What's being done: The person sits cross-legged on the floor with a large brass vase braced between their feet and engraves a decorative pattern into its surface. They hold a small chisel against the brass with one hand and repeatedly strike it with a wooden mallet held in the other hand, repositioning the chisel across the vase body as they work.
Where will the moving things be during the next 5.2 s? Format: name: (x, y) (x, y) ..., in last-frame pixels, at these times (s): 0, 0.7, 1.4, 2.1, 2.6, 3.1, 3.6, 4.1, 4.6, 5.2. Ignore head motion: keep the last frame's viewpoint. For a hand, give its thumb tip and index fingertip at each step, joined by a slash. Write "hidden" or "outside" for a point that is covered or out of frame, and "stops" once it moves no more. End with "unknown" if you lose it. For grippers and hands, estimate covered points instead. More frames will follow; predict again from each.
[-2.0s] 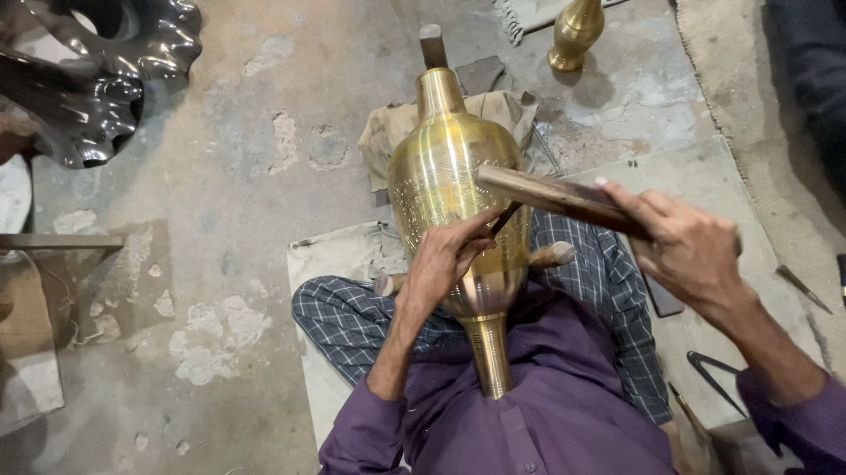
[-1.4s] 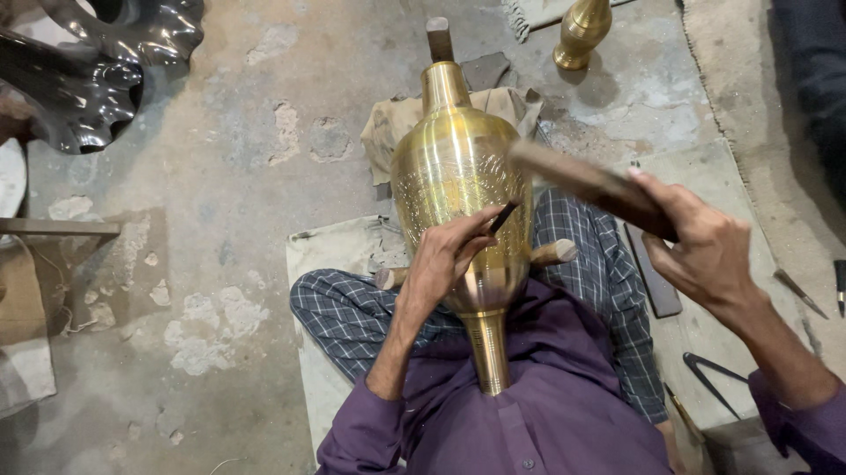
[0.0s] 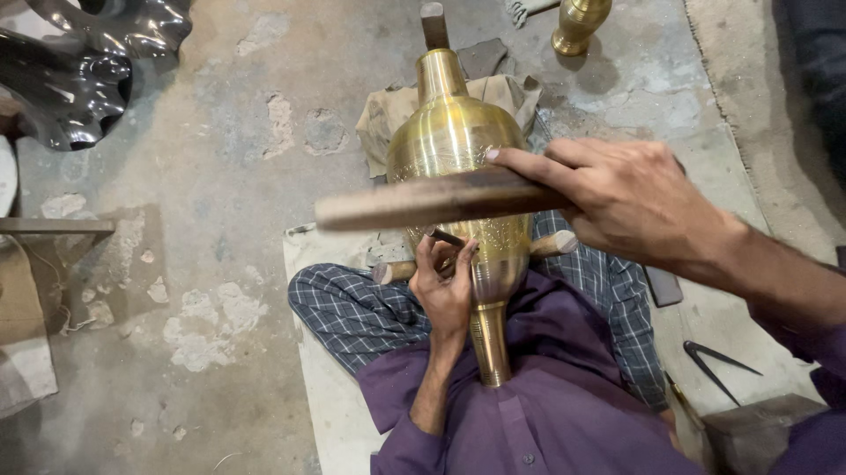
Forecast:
small dark metal chisel: (451, 240) (452, 230) (457, 230) (492, 215) (519, 229) (503, 216) (510, 217) (506, 220) (503, 216) (496, 222)
flat wooden stick mallet: (509, 193) (598, 163) (533, 173) (589, 187) (586, 219) (579, 211) (603, 207) (602, 203) (613, 200) (622, 182)
left hand: (468, 243)/(446, 225) (472, 237)/(443, 217) (473, 237)/(445, 214) (486, 230)/(491, 195) (494, 248)/(525, 218) (489, 239)/(506, 202) (492, 243)/(509, 204) (491, 245)/(505, 206) (488, 239)/(498, 202) (487, 241)/(493, 204)
right hand: (540, 226)/(509, 157) (605, 160)/(547, 141) (551, 165)/(515, 141) (622, 190)/(589, 162) (609, 233)/(601, 193) (601, 244)/(590, 189) (626, 228)/(623, 177) (622, 216)/(613, 165) (628, 208)/(610, 161) (624, 204)/(629, 150)

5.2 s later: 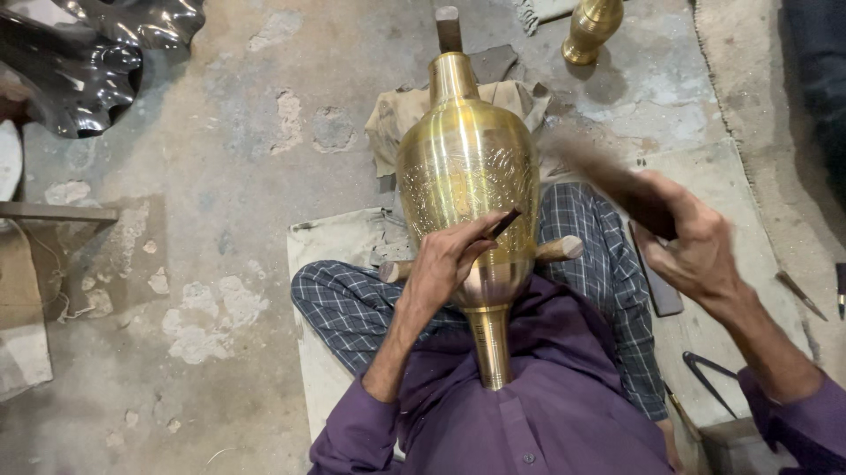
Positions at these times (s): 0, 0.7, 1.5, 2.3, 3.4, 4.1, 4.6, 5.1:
small dark metal chisel: (501, 226) (461, 232) (454, 232) (464, 224) (509, 239) (506, 229) (512, 234) (512, 236)
flat wooden stick mallet: (628, 191) (567, 179) (586, 168) (549, 173) (589, 236) (607, 217) (614, 231) (625, 244)
left hand: (491, 245)/(499, 208) (476, 238)/(452, 210) (475, 236)/(450, 211) (480, 234)/(467, 211) (493, 253)/(521, 230) (491, 250)/(506, 217) stops
right hand: (630, 213)/(636, 159) (575, 177)/(522, 160) (606, 166)/(548, 145) (585, 182)/(544, 146) (609, 251)/(608, 214) (613, 247)/(614, 199) (608, 251)/(608, 207) (607, 256)/(611, 228)

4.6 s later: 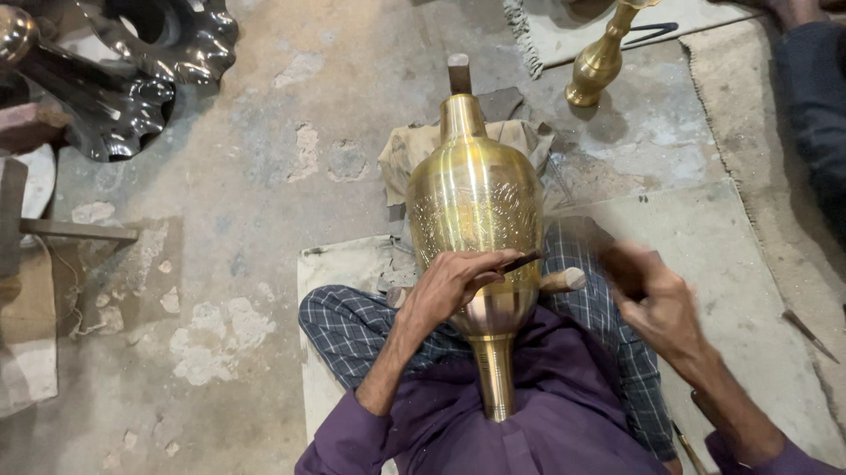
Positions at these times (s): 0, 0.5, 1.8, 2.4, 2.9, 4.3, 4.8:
small dark metal chisel: (517, 264) (517, 266) (465, 239) (475, 244) (477, 249) (492, 248) (506, 249)
flat wooden stick mallet: (617, 264) (629, 277) (620, 212) (576, 211) (594, 211) (600, 223) (614, 231)
left hand: (500, 281)/(515, 251) (499, 281)/(515, 253) (481, 259)/(462, 227) (489, 261)/(468, 229) (490, 263)/(470, 231) (495, 265)/(488, 233) (499, 266)/(502, 232)
right hand: (612, 284)/(611, 240) (612, 289)/(614, 262) (599, 259)/(627, 193) (609, 232)/(592, 188) (601, 205)/(551, 184) (618, 230)/(596, 196) (633, 238)/(609, 199)

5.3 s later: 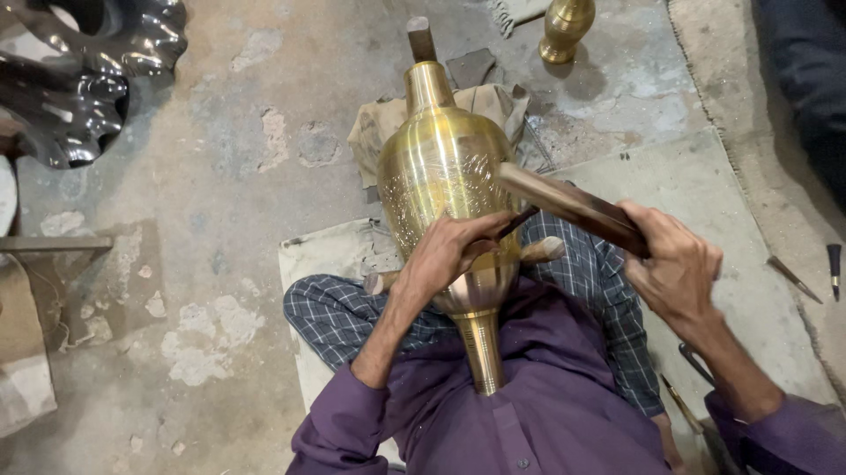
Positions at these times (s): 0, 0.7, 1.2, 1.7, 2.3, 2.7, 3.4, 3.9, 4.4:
small dark metal chisel: (514, 223) (525, 238) (521, 230) (525, 235) (507, 222) (486, 221) (468, 233) stops
flat wooden stick mallet: (595, 216) (590, 240) (591, 226) (628, 255) (615, 221) (606, 181) (580, 177) (595, 187) (572, 195)
left hand: (494, 246)/(513, 212) (501, 248)/(530, 225) (500, 249)/(527, 215) (501, 252)/(526, 224) (490, 245)/(500, 206) (482, 241)/(480, 208) (482, 247)/(460, 214) (476, 247)/(460, 216) (477, 249)/(462, 225)
right hand: (628, 233)/(615, 196) (593, 257)/(599, 222) (582, 266)/(606, 207) (603, 250)/(629, 207) (610, 245)/(598, 184) (632, 187)/(597, 157) (592, 203)/(556, 156) (602, 192)/(559, 166) (593, 198)/(552, 172)

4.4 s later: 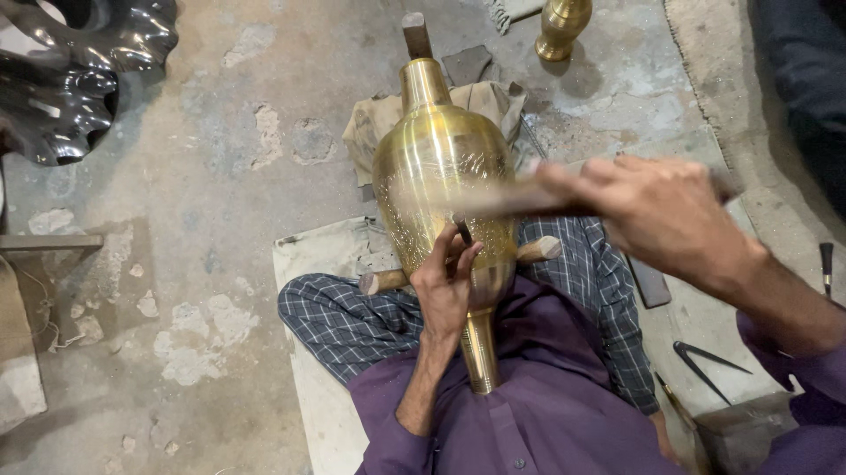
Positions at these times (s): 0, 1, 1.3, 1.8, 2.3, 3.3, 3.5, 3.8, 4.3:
small dark metal chisel: (464, 234) (463, 232) (400, 247) (365, 261) (475, 221) (472, 224) (462, 226) (454, 226) (453, 232)
flat wooden stick mallet: (568, 194) (561, 180) (597, 191) (610, 227) (598, 221) (596, 206) (593, 183) (604, 188) (608, 192)
left hand: (474, 248)/(458, 224) (478, 247)/(454, 218) (417, 251)/(406, 243) (385, 265)/(368, 251) (475, 241)/(476, 205) (471, 243)/(470, 210) (468, 241)/(458, 208) (470, 241)/(451, 211) (470, 245)/(449, 214)
right hand: (590, 197)/(549, 170) (590, 198)/(573, 152) (633, 206)/(608, 168) (588, 266)/(594, 218) (590, 259)/(596, 198) (609, 231)/(585, 189) (610, 208)/(592, 155) (619, 189)/(572, 170) (606, 200)/(552, 179)

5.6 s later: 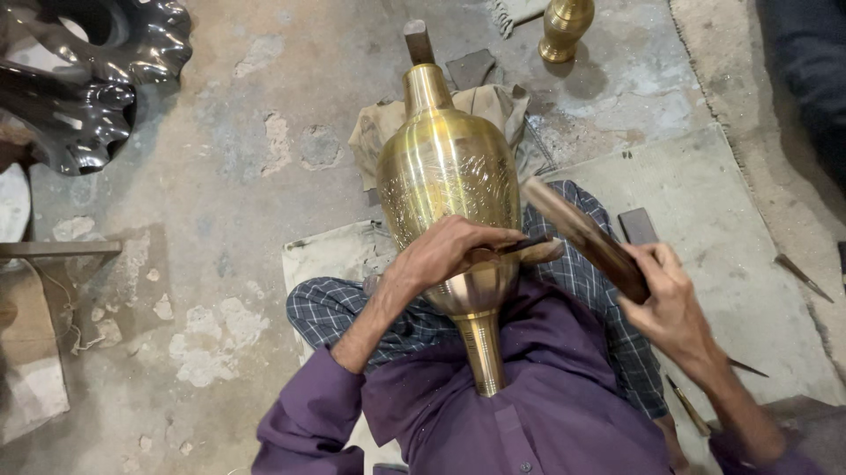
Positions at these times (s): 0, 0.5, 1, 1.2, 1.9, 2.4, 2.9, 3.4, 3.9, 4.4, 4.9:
large engraved brass vase: (448, 210) (448, 210) (448, 210) (448, 210) (452, 215) (455, 217) (460, 213) (464, 213) (458, 222) (464, 223) (459, 214)
small dark metal chisel: (522, 244) (527, 255) (506, 223) (386, 174) (376, 203) (373, 189) hidden hidden hidden hidden (334, 314)
flat wooden stick mallet: (599, 251) (633, 291) (604, 275) (618, 268) (539, 154) (520, 156) (538, 140) (540, 161) (532, 157) (539, 161) (652, 177)
left hand: (495, 256)/(523, 235) (498, 265)/(525, 243) (485, 238)/(514, 219) (407, 194)/(395, 164) (353, 154)/(384, 158) (371, 155)/(395, 162) (404, 162)/(401, 154) (375, 158)/(408, 155) (388, 196)/(397, 184) (387, 179)/(412, 173) (320, 290)/(321, 279)
right hand: (613, 289)/(614, 234) (599, 297)/(625, 274) (579, 316)/(593, 277) (579, 300)/(585, 257) (510, 161)/(472, 113) (495, 149)/(475, 147) (515, 176)/(500, 110) (514, 174)/(499, 160) (505, 174)/(488, 127) (518, 178)/(499, 134) (611, 211)/(614, 154)

